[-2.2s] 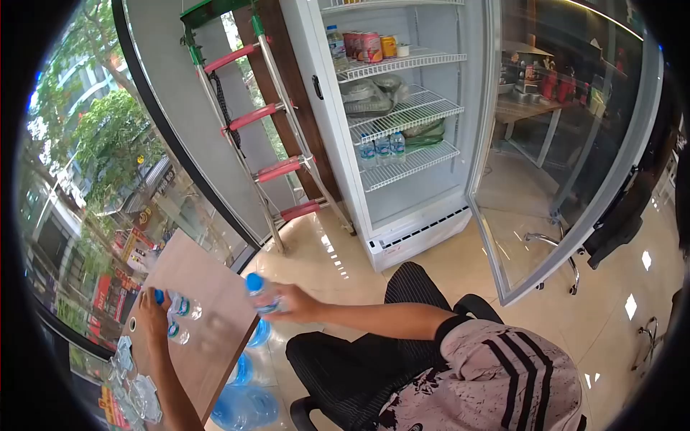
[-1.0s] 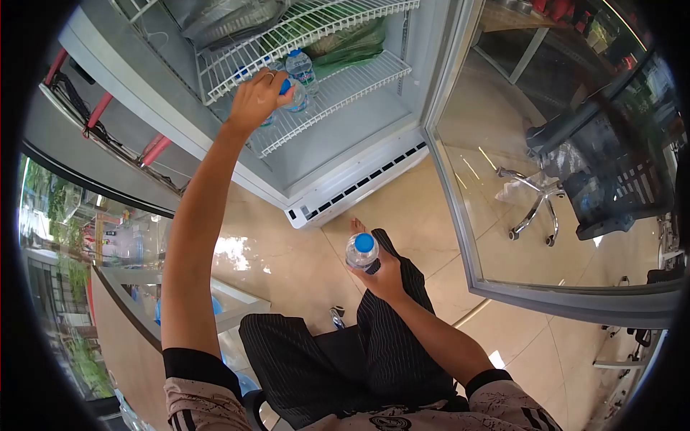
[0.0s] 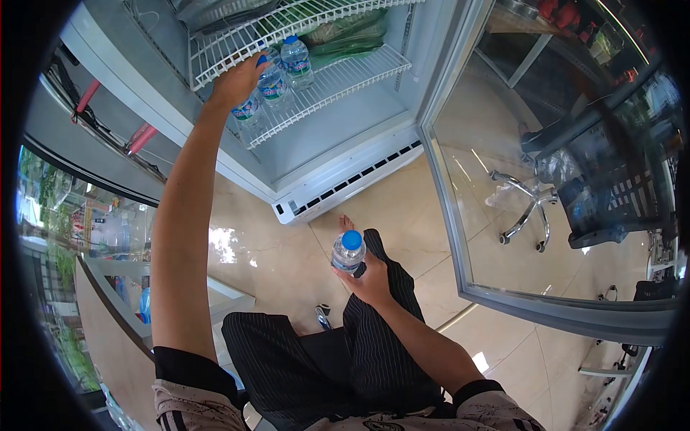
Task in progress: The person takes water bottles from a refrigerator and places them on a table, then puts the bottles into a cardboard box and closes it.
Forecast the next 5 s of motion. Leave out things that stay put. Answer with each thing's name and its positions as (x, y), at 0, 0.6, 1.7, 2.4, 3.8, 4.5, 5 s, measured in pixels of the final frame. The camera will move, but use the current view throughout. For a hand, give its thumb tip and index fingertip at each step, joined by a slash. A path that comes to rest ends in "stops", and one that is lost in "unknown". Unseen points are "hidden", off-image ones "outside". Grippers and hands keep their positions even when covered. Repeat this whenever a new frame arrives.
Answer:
pair of blue-capped water bottles: (260, 95) (258, 96) (242, 100) stops
blue-capped water bottle: (348, 253) (348, 204) (287, 73) stops
glass refrigerator door: (544, 167) (544, 167) (544, 167) (553, 98) hidden outside (92, 84)
left hand: (267, 65)/(260, 55) (268, 69)/(255, 54) (208, 399)/(191, 391) (235, 409)/(222, 403) outside outside outside
right hand: (339, 271)/(353, 239) (333, 221)/(345, 202) (297, 107)/(323, 77) unknown

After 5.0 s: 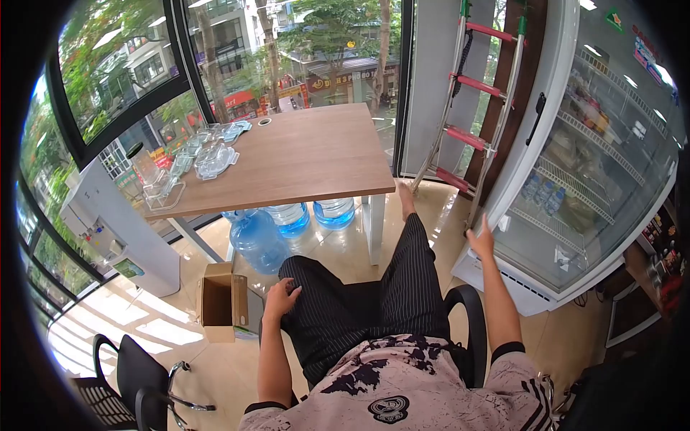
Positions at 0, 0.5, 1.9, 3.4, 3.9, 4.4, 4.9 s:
left hand: (299, 290)/(291, 281) (306, 287)/(298, 276) (310, 283)/(303, 273) (306, 281)/(299, 271) (298, 291)/(290, 281) (292, 300)/(275, 292) (279, 320)/(259, 315)
right hand: (468, 233)/(486, 213) (444, 265)/(452, 254) (445, 267)/(452, 262) (449, 256)/(456, 257) (433, 251)/(439, 250) (415, 255)/(419, 249) (393, 251)/(394, 247)

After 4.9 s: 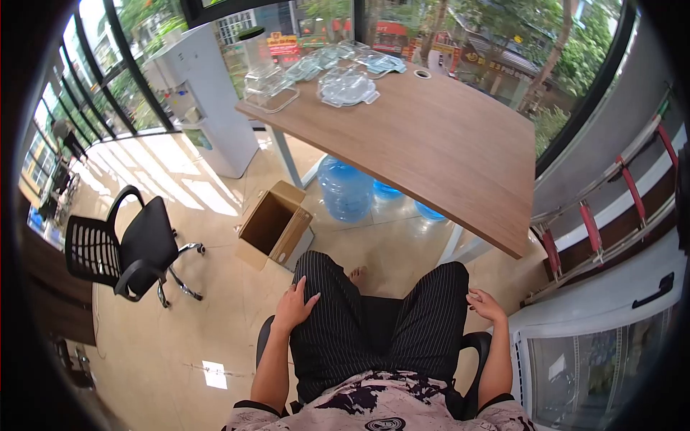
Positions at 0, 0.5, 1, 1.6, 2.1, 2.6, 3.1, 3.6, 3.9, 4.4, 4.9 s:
left hand: (318, 297)/(301, 277) (298, 320)/(277, 303) (298, 325)/(277, 312) (283, 253)/(272, 246) (288, 257)/(276, 254) (280, 257)/(269, 244) (296, 278)/(289, 261) (282, 315)/(276, 300) (304, 330)/(299, 315) (345, 322)/(344, 306) (383, 292)/(384, 279)
right hand: (467, 298)/(469, 291) (441, 279)/(445, 271) (435, 281)/(442, 270) (467, 302)/(473, 301) (497, 337)/(493, 341) (543, 337)/(553, 337) (655, 308)/(657, 315) (637, 291)/(639, 291) (635, 288)/(637, 287) (635, 287)/(636, 286) (635, 296)/(636, 296)

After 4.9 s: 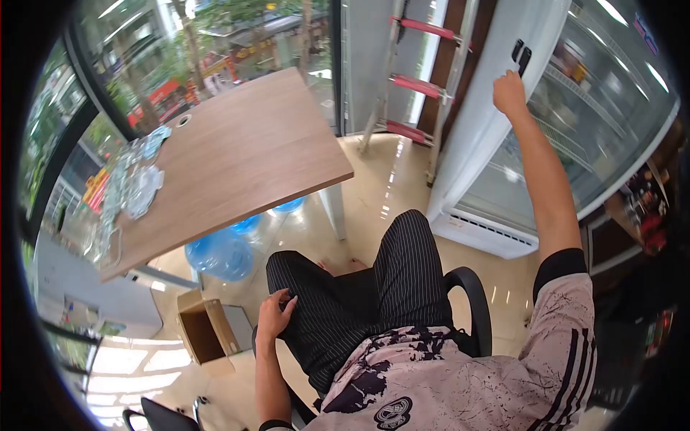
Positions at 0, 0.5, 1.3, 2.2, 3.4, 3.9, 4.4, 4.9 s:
pair of blue-capped water bottles: hidden (509, 141) (509, 141) (505, 144) (393, 137) (224, 149) (216, 149) (213, 146)
blue-capped water bottle: hidden (528, 152) (528, 152) (527, 153) (444, 144) (268, 125) (250, 121) (247, 127)
glass refrigerator door: (577, 124) (590, 184) (617, 257) (604, 239) stops
left hand: (295, 301)/(287, 291) (324, 278)/(320, 266) (451, 217)/(451, 207) (521, 139)/(509, 129) (419, 112)/(402, 100) (234, 115)/(217, 120) (223, 118)/(210, 118) (225, 116)/(213, 111)
right hand: (499, 90)/(501, 90) (542, 189)/(548, 197) (613, 325)/(626, 338) (518, 158)/(533, 159) (434, 156)/(442, 133) (263, 136)/(271, 117) (249, 142)/(261, 114) (407, 156)/(425, 131)

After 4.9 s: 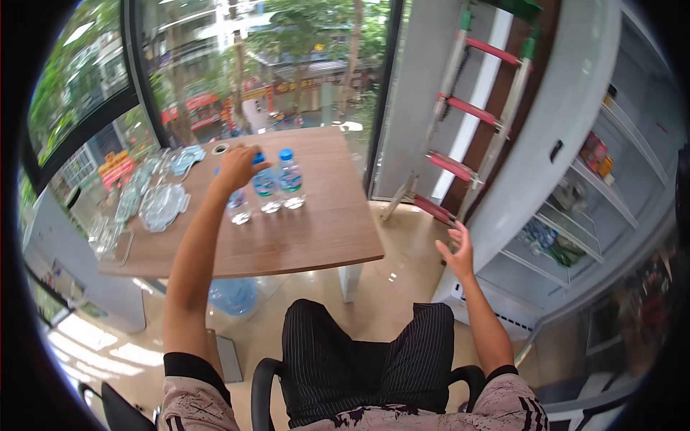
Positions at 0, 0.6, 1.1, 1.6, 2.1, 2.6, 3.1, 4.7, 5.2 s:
pair of blue-capped water bottles: (536, 231) (536, 231) (536, 231) (520, 226) (532, 237) (539, 254) (456, 263) hidden hidden
blue-capped water bottle: (549, 239) (549, 239) (549, 239) (545, 238) (549, 246) (553, 276) (492, 259) hidden hidden
left hand: (269, 166)/(257, 156) (307, 139)/(305, 115) (522, 270)/(529, 260) (525, 211)/(531, 208) (538, 234)/(538, 225) (540, 262)/(548, 250) (468, 250)/(470, 232) (263, 186)/(255, 169) unknown
right hand: (437, 244)/(458, 222) (530, 304)/(545, 301) (529, 287)/(540, 288) (535, 239)/(547, 241) (537, 247)/(549, 250) (540, 273)/(554, 276) (472, 271)/(490, 249) (549, 321)/(601, 315) unknown

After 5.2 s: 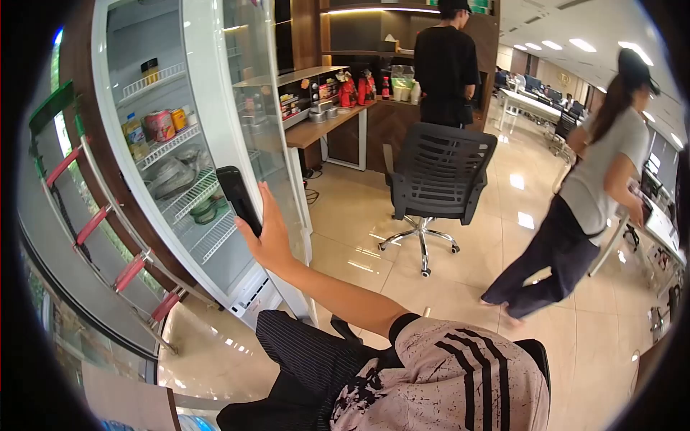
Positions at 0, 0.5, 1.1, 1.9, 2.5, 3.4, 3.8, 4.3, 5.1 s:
glass refrigerator door: hidden hidden (220, 176) (207, 148) (198, 177) stops

